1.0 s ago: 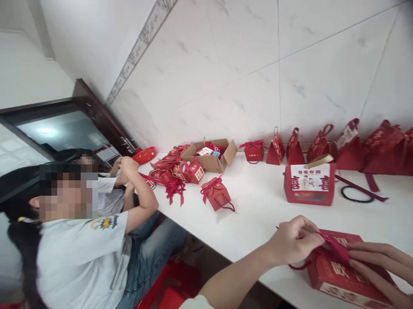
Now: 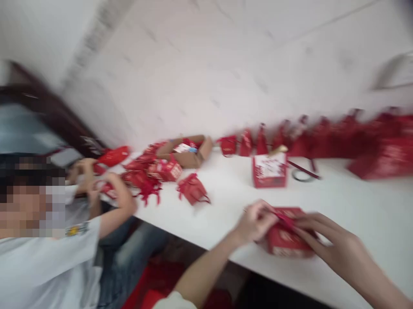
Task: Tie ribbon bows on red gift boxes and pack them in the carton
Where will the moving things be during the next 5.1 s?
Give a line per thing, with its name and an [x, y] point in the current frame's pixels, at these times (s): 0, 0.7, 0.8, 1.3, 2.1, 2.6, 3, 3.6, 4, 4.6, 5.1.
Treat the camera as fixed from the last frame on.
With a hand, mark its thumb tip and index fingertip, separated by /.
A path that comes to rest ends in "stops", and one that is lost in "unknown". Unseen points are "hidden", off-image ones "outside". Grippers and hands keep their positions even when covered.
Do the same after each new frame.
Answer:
left hand: [280, 220]/[277, 218] [267, 221]/[269, 223] [270, 224]/[271, 219] [278, 222]/[280, 225] [272, 224]/[272, 226] [268, 224]/[270, 227] [276, 226]/[274, 230] [277, 230]/[284, 224] [277, 230]/[291, 227] [278, 230]/[299, 222] [278, 229]/[294, 218]

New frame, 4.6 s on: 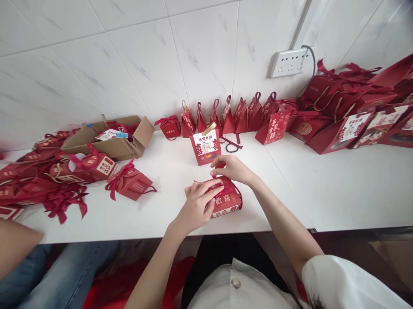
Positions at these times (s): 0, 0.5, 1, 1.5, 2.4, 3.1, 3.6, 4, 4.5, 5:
left hand: [211, 199]/[224, 187] [211, 197]/[222, 184] [210, 197]/[201, 194] [210, 197]/[202, 209] [214, 204]/[207, 211] unknown
right hand: [211, 172]/[212, 169] [226, 182]/[231, 184] [228, 185]/[229, 192] [231, 182]/[235, 194] [238, 176]/[240, 173] unknown

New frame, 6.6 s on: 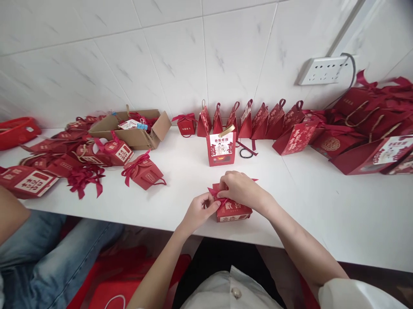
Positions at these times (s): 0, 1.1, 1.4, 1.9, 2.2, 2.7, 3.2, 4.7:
left hand: [219, 201]/[211, 209] [223, 209]/[233, 201] [219, 205]/[235, 195] [221, 204]/[240, 195] [220, 203]/[235, 190] [217, 200]/[209, 207] stops
right hand: [220, 192]/[224, 195] [219, 184]/[227, 188] [245, 177]/[248, 181] [241, 197]/[249, 206] [242, 198]/[248, 207] [243, 195]/[249, 205] [247, 193]/[255, 205] [221, 189]/[225, 195]

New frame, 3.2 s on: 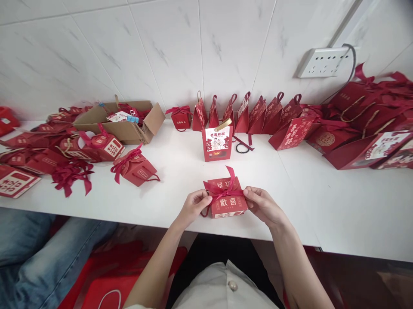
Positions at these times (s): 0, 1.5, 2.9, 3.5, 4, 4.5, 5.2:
red gift box with ribbon bow: [226, 197] [226, 200] hidden [217, 210] stops
right hand: [243, 190]/[251, 202] [217, 186]/[221, 192] unknown

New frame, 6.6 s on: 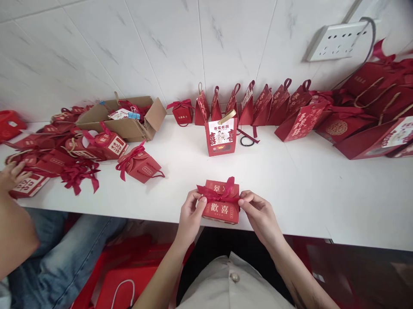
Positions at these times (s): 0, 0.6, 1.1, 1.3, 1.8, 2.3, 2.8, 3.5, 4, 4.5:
red gift box with ribbon bow: [221, 202] [221, 201] [221, 202] [222, 202] [230, 204] [235, 199] [232, 196] [231, 194] [230, 193] [228, 191]
left hand: [204, 197]/[203, 203] [204, 198]/[201, 207] [202, 198]/[204, 204] [203, 197]/[203, 205] [221, 181]/[218, 181] [231, 194]/[240, 188] [231, 187]/[234, 185] [230, 188]/[236, 182] [230, 189]/[235, 181] [216, 188]/[211, 206]
right hand: [240, 200]/[245, 209] [243, 200]/[246, 208] [245, 199]/[248, 208] [247, 201]/[251, 212] [224, 182]/[227, 184] [244, 184]/[240, 186] [248, 190]/[242, 192] [242, 208]/[244, 218] [267, 191]/[265, 199] [235, 171]/[237, 176]

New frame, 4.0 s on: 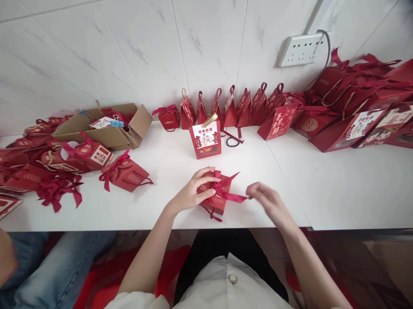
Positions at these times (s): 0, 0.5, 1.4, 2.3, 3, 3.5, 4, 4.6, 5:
left hand: [215, 190]/[221, 182] [201, 190]/[198, 208] [201, 184]/[198, 191] [194, 186]/[190, 197] [215, 188]/[217, 184] [215, 188]/[209, 188] [215, 188]/[208, 185] [215, 185]/[209, 183] [205, 178]/[203, 173]
right hand: [249, 188]/[249, 196] [220, 172]/[223, 176] [224, 181]/[231, 190] [229, 181]/[235, 193] [229, 194]/[237, 206] [228, 202]/[238, 216] [224, 217]/[234, 230] [208, 216]/[212, 228] [231, 209]/[242, 221]

